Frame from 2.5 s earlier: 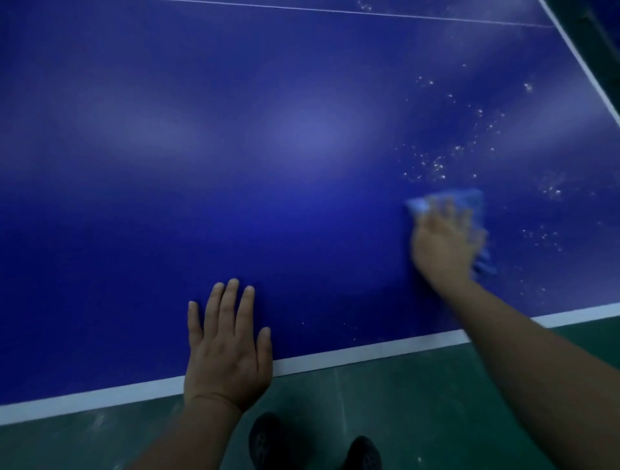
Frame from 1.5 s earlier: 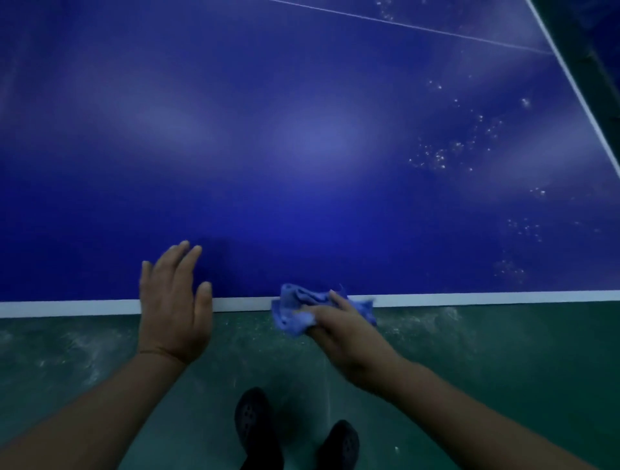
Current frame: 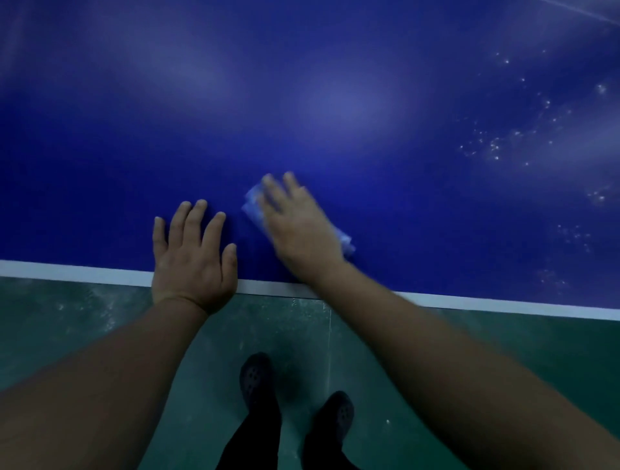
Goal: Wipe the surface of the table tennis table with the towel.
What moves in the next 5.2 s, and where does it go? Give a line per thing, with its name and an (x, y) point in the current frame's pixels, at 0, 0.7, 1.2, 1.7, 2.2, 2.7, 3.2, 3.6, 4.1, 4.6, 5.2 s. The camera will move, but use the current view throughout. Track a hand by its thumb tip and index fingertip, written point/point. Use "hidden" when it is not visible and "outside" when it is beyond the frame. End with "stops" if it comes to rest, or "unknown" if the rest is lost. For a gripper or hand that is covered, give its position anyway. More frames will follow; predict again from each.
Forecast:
blue towel: (294, 221) (414, 256) (509, 267) (518, 245) (514, 221) (529, 217) (439, 173) (574, 147) (592, 159) (556, 166) (536, 89)
left hand: (229, 243)/(213, 216) (271, 245)/(248, 211) (446, 270)/(424, 242) (439, 268)/(411, 239) (437, 268)/(409, 239) (436, 268)/(409, 240) (442, 262)/(404, 244) (443, 261)/(403, 244) (444, 261)/(405, 242) (433, 237)/(409, 216) (371, 109)/(356, 93)
right hand: (278, 220)/(265, 187) (411, 257)/(393, 223) (501, 271)/(502, 236) (504, 246)/(499, 217) (507, 223)/(498, 192) (518, 217)/(510, 192) (426, 178)/(417, 142) (572, 142)/(589, 119) (586, 154)/(605, 129) (547, 167)/(555, 136) (532, 91)/(541, 67)

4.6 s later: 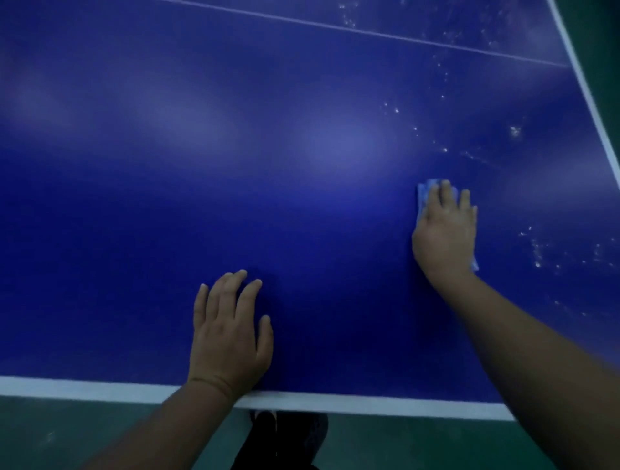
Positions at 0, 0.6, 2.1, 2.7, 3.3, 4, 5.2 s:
blue towel: (444, 221) (427, 136) (354, 90) (443, 94) (336, 55) (302, 44) (442, 55)
left hand: (265, 318)/(254, 289) (218, 172)/(209, 155) (248, 145)/(240, 133) stops
right hand: (434, 223)/(440, 188) (422, 138)/(429, 113) (345, 88)/(340, 64) (437, 89)/(446, 72) (327, 48)/(326, 27) (289, 39)/(289, 23) (432, 50)/(433, 36)

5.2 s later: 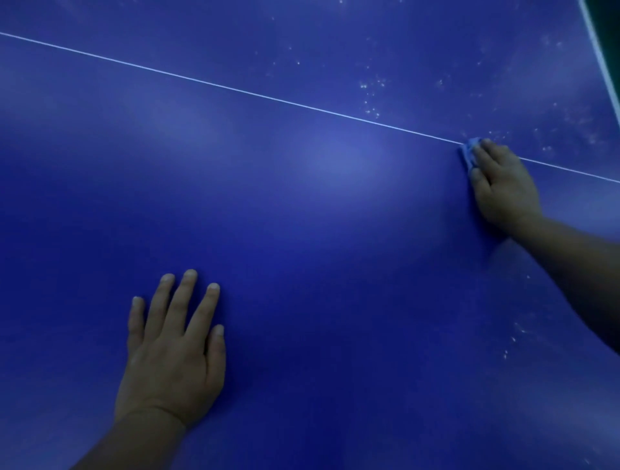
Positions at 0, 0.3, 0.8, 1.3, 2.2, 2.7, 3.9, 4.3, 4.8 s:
blue towel: (489, 174) (490, 328) (486, 441) outside outside outside outside outside outside
left hand: (216, 326)/(207, 288) (218, 328)/(207, 287) (219, 337)/(202, 289) outside outside outside outside outside outside
right hand: (477, 168)/(479, 145) (469, 330)/(451, 297) (462, 438)/(447, 398) outside outside outside outside outside outside

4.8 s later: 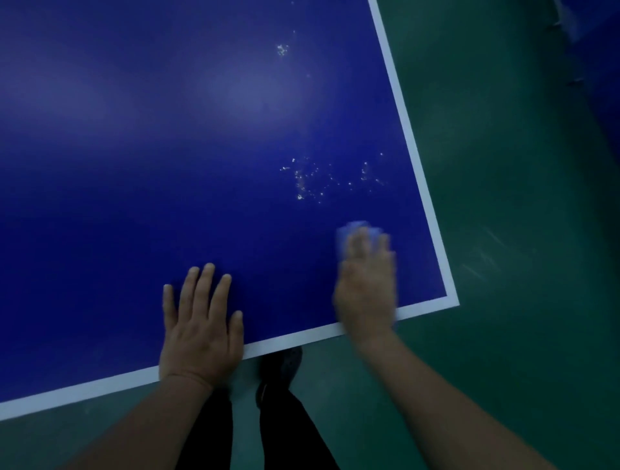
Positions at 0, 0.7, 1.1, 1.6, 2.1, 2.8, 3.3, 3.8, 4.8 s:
blue towel: (364, 264) (344, 280) (344, 281) (431, 268) (414, 266) (418, 157) (411, 143) (416, 179) (402, 246)
left hand: (236, 312)/(220, 279) (238, 309)/(222, 279) (238, 313)/(223, 280) (239, 313)/(222, 282) (241, 312)/(225, 282) (242, 303)/(223, 285) (246, 305)/(221, 285) (247, 304)/(222, 284) (239, 310)/(223, 280)
right hand: (362, 273)/(365, 230) (343, 291)/(323, 259) (333, 292)/(324, 256) (419, 269)/(424, 244) (406, 276)/(405, 240) (417, 161)/(418, 130) (409, 149)/(407, 122) (409, 178)/(410, 149) (393, 258)/(377, 236)

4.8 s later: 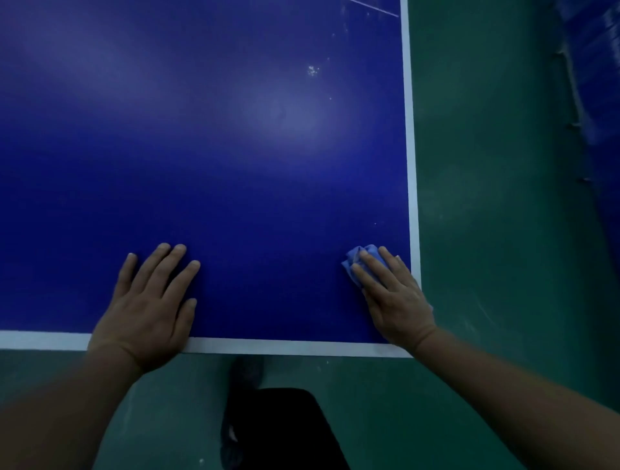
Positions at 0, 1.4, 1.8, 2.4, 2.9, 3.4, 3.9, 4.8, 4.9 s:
blue towel: (378, 279) (239, 175) (344, 154) (384, 185) (371, 255) (376, 264) (373, 198) (379, 211) (383, 262)
left hand: (192, 298)/(188, 264) (258, 257)/(223, 247) (261, 256)/(228, 249) (264, 255)/(228, 249) (262, 256)/(228, 244) stops
right hand: (366, 289)/(356, 263) (235, 186)/(200, 159) (342, 165)/(320, 134) (386, 196)/(358, 183) (365, 277)/(337, 260) (366, 278)/(341, 259) (367, 207)/(343, 184) (375, 223)/(349, 211) (385, 277)/(355, 277)

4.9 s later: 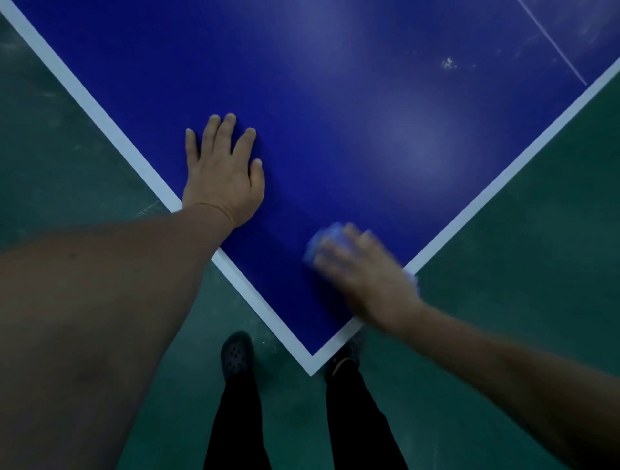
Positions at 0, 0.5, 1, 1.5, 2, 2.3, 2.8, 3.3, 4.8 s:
blue towel: (354, 262) (385, 210) (488, 168) (507, 119) (427, 61) (536, 92) (548, 105) (564, 94) (585, 36)
left hand: (254, 159)/(244, 129) (252, 160)/(244, 130) (254, 159)/(243, 130) (352, 131)/(330, 103) (355, 129)/(328, 112) (359, 129)/(330, 109) (367, 131)/(344, 110) (367, 129)/(343, 111) (444, 103)/(410, 92)
right hand: (344, 278)/(316, 248) (377, 207)/(365, 179) (486, 164)/(489, 142) (503, 115)/(505, 90) (419, 68)/(409, 36) (531, 88)/(544, 63) (532, 110)/(547, 68) (558, 99)/(562, 63) (587, 35)/(595, 6)

